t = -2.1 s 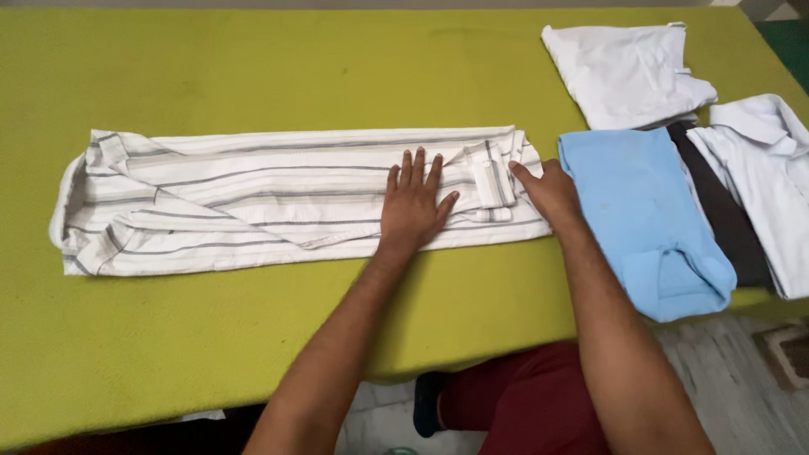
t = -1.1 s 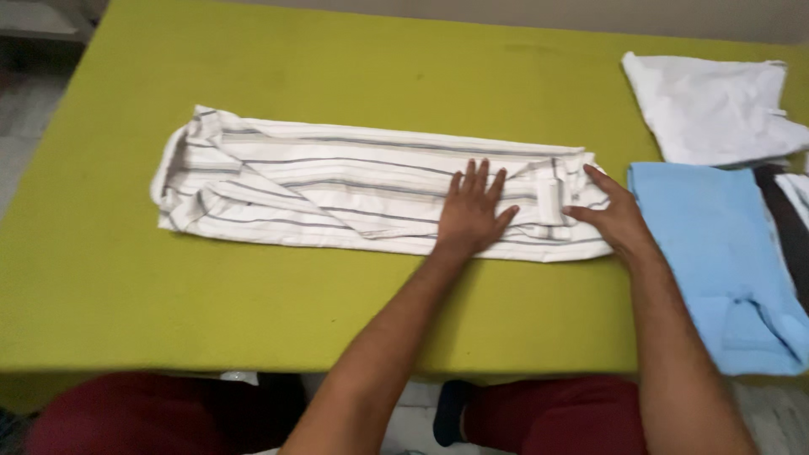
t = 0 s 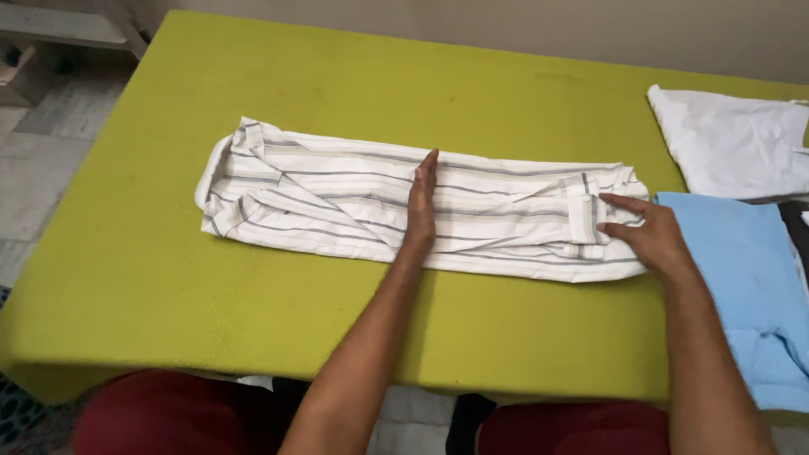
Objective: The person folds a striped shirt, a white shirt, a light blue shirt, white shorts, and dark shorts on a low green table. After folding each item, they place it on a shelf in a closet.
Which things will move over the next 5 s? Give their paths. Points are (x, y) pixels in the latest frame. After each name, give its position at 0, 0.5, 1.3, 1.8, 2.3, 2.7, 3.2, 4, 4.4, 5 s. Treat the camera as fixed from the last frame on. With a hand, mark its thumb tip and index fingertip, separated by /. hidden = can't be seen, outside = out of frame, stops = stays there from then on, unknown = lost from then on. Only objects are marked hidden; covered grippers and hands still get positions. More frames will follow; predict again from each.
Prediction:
white striped collared shirt: (402, 206) (409, 208) (385, 209) (355, 191) (347, 196) (329, 202) (331, 188) (335, 205) (347, 201) (349, 197)
left hand: (417, 169)/(433, 150) (425, 178)/(437, 164) (279, 100)/(338, 102) (186, 135)/(254, 144) (192, 153)/(241, 159) (248, 199)/(233, 172) (332, 192)/(311, 153) (309, 192)/(282, 150) (308, 188)/(276, 148) (332, 190)/(319, 153)
right hand: (598, 229)/(603, 196) (579, 164)/(578, 133) (343, 87)/(348, 74) (233, 162)/(236, 157) (212, 185)/(221, 142) (367, 177)/(367, 154) (363, 202)/(376, 165) (413, 157)/(423, 155) (428, 157)/(441, 158) (363, 187)/(384, 160)

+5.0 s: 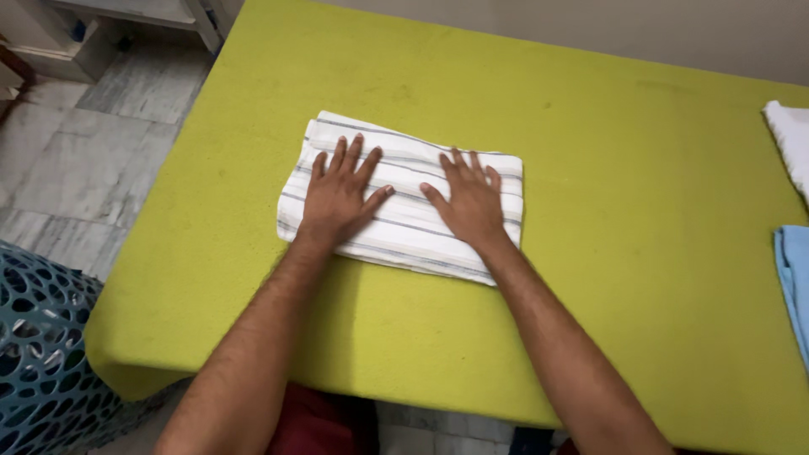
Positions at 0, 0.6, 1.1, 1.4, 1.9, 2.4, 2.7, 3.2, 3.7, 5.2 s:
white striped collared shirt: (407, 197) (395, 200) (401, 195) (426, 183) (404, 179) (407, 184) (405, 187) stops
left hand: (393, 190)/(378, 147) (340, 176)/(314, 144) (372, 173)/(360, 140) (435, 195)/(423, 155) (394, 176)/(370, 138) (394, 177)/(371, 139) (394, 179)/(373, 138) (389, 182)/(367, 143) (384, 182)/(360, 144) (353, 170)/(318, 143)
right hand: (423, 187)/(444, 156) (456, 192)/(480, 165) (454, 221)/(484, 186) (436, 216)/(460, 177) (461, 201)/(486, 171) (505, 140)/(502, 134) (507, 141)/(507, 139) (512, 132)/(515, 122) (415, 172)/(434, 141) (471, 179)/(494, 150)

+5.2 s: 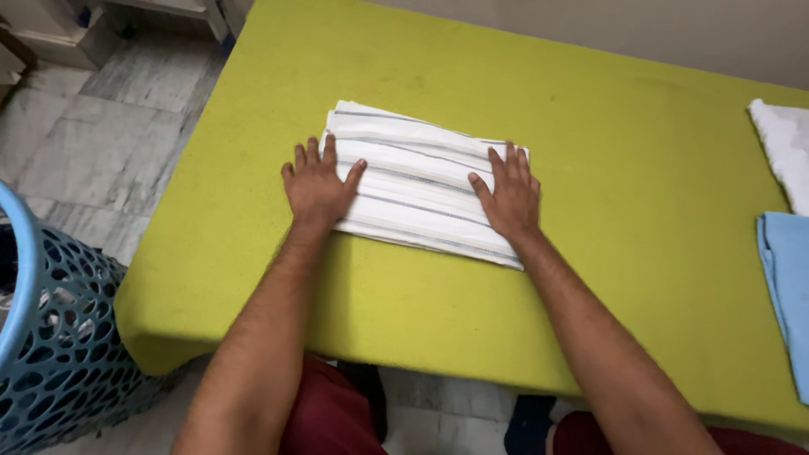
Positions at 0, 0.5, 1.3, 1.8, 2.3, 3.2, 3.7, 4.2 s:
white striped collared shirt: (417, 185) (441, 177) (522, 180) (528, 203) (526, 202) (543, 208) (518, 262) (517, 266)
left hand: (361, 163)/(325, 135) (351, 163)/(320, 133) (586, 213)/(531, 180) (586, 203)/(581, 180) (583, 170)/(583, 160) (507, 189)/(492, 172) (422, 254)/(414, 244) (443, 257)/(422, 215)
right hand: (476, 176)/(497, 148) (537, 178)/(541, 190) (593, 166)/(591, 171) (600, 172)/(591, 182) (595, 271)/(582, 261) (511, 284)/(538, 243) (551, 307)/(551, 272) (641, 283)/(644, 275)

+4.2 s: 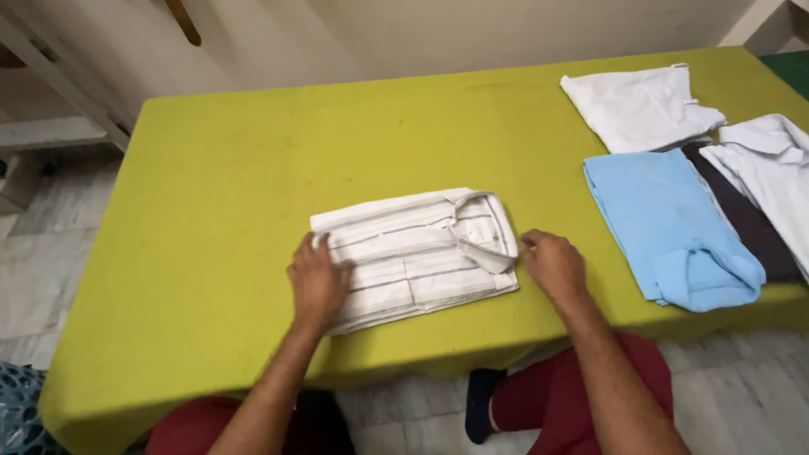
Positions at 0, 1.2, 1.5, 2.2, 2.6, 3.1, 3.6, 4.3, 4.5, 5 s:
white striped collared shirt: (415, 259) (402, 249) (394, 245) (392, 242) (398, 241) (392, 240) (409, 259) (403, 248) (399, 243) (393, 241)
left hand: (350, 267)/(323, 237) (386, 269)/(376, 230) (436, 280)/(431, 264) (444, 246)/(452, 239) (446, 248)/(447, 239) (456, 246)/(455, 192) (452, 237)/(453, 209) (401, 232)/(396, 229) (400, 230)/(395, 224) (408, 262)/(397, 229)
right hand: (523, 247)/(525, 239) (465, 257)/(477, 239) (468, 249)/(481, 244) (495, 256)/(491, 250) (494, 263)/(487, 253) (495, 270)/(498, 258) (489, 256)/(504, 255) (460, 227)/(459, 217) (462, 221)/(463, 211) (442, 240)/(442, 220)

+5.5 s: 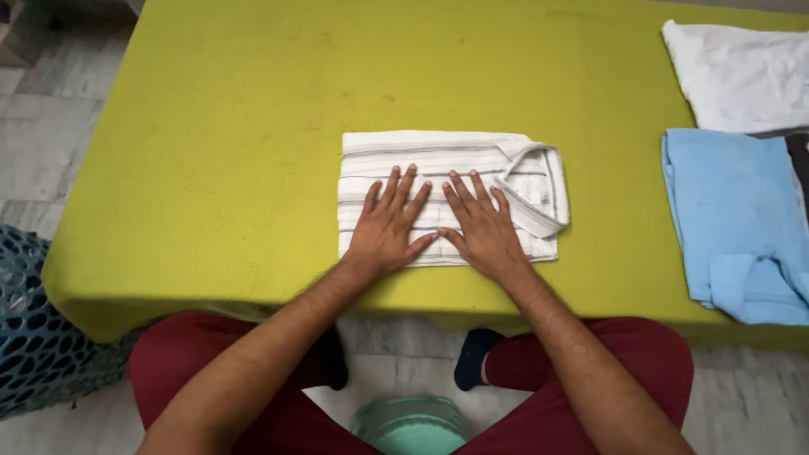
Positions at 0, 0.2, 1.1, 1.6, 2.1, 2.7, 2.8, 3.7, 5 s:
white striped collared shirt: (439, 200) (439, 200) (447, 188) (443, 189) (446, 189) (425, 187) (419, 185) (398, 198) (377, 217)
left hand: (437, 234)/(427, 183) (411, 210)/(395, 167) (345, 181)/(323, 200) (339, 165)/(330, 181) (355, 184)/(342, 195) (345, 176)/(340, 178) (341, 175)/(338, 176) (308, 199)/(303, 200) (290, 209)/(275, 202)
right hand: (438, 229)/(445, 184) (436, 229)/(445, 183) (443, 228)/(445, 212) (442, 235)/(443, 216) (432, 234)/(432, 221) (371, 246)/(370, 218) (405, 239)/(400, 215) (508, 210)/(464, 177) (470, 193)/(467, 179)

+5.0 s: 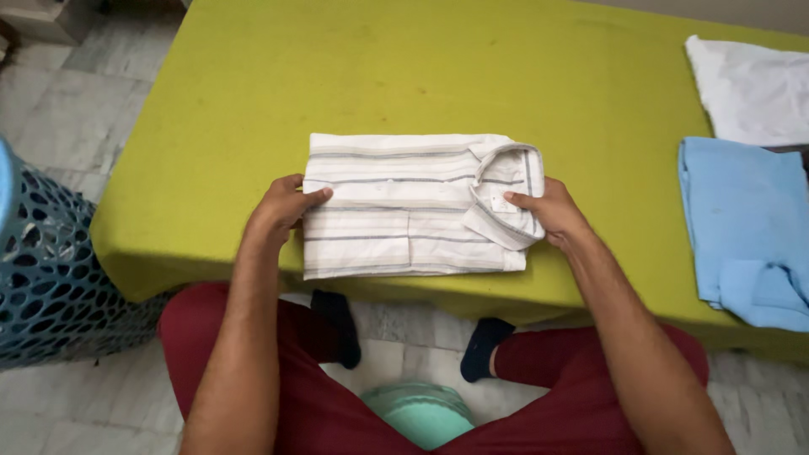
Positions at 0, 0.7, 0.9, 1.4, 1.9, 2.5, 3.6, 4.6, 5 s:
white striped collared shirt: (421, 205) (478, 229) (510, 233) (502, 162) (503, 51) outside hidden hidden hidden
left hand: (330, 192)/(314, 184) (361, 210)/(354, 194) (388, 212)/(377, 195) (400, 132)/(386, 130) (418, 10)/(407, 17) outside unknown
right hand: (507, 197)/(506, 184) (600, 220)/(598, 191) (637, 225)/(630, 198) (613, 154)/(604, 141) (595, 47)/(594, 46) outside unknown

